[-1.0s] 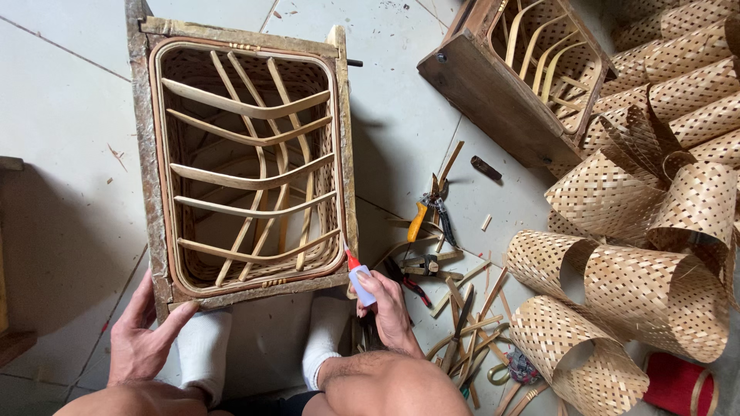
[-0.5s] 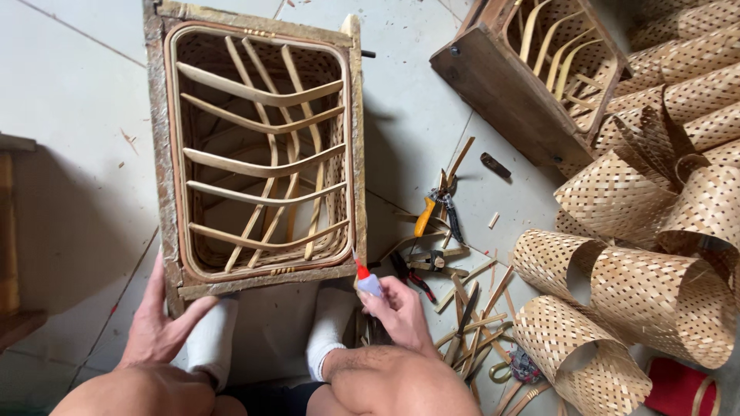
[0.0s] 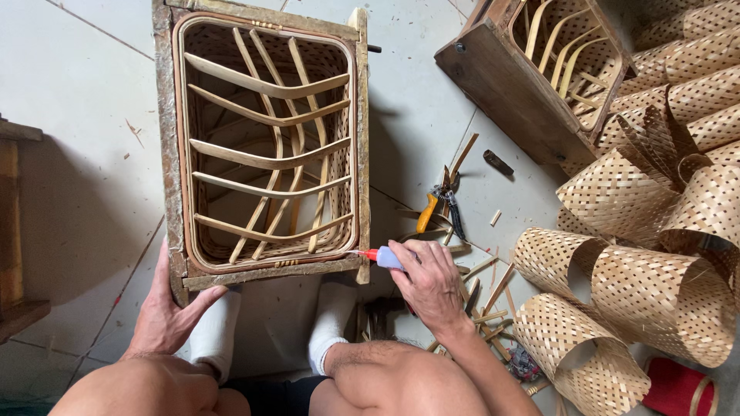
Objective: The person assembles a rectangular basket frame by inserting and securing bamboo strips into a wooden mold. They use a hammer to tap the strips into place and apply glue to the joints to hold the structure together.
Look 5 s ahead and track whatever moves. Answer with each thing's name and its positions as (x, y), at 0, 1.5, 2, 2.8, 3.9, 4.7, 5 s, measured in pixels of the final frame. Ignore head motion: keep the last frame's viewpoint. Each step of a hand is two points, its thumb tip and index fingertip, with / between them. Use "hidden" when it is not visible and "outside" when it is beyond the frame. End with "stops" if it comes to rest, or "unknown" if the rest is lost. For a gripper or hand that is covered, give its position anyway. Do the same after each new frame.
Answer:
small white glue bottle with red nozzle: (387, 258) (340, 269) (326, 270) (298, 278) (259, 222) (182, 191) (185, 184)
left hand: (222, 290)/(166, 235) (216, 290)/(160, 235) (217, 289)/(160, 236) (223, 290)/(165, 238) (216, 275)/(180, 234) (206, 269)/(179, 236) (207, 270)/(180, 236)
right hand: (394, 268)/(393, 241) (347, 281)/(347, 257) (333, 281)/(331, 261) (301, 287)/(305, 270) (274, 223)/(258, 201) (194, 182)/(165, 175) (193, 177)/(167, 170)

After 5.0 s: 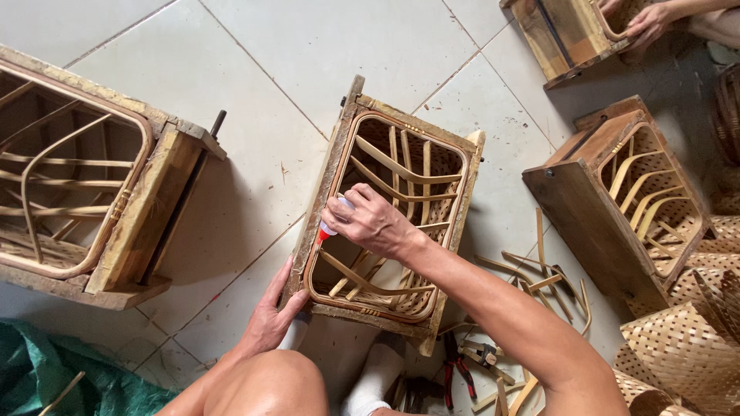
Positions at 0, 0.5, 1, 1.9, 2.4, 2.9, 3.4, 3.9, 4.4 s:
small white glue bottle with red nozzle: (332, 221) (357, 182) (351, 180) (370, 133) (376, 116) (405, 90) (456, 157) (471, 159) (500, 175)
right hand: (338, 218)/(326, 207) (368, 177)/(356, 168) (362, 173)/(352, 165) (380, 126)/(370, 118) (386, 105)/(379, 101) (416, 77)/(411, 71) (458, 171)/(466, 152) (481, 170)/(483, 156) (488, 186)/(496, 175)

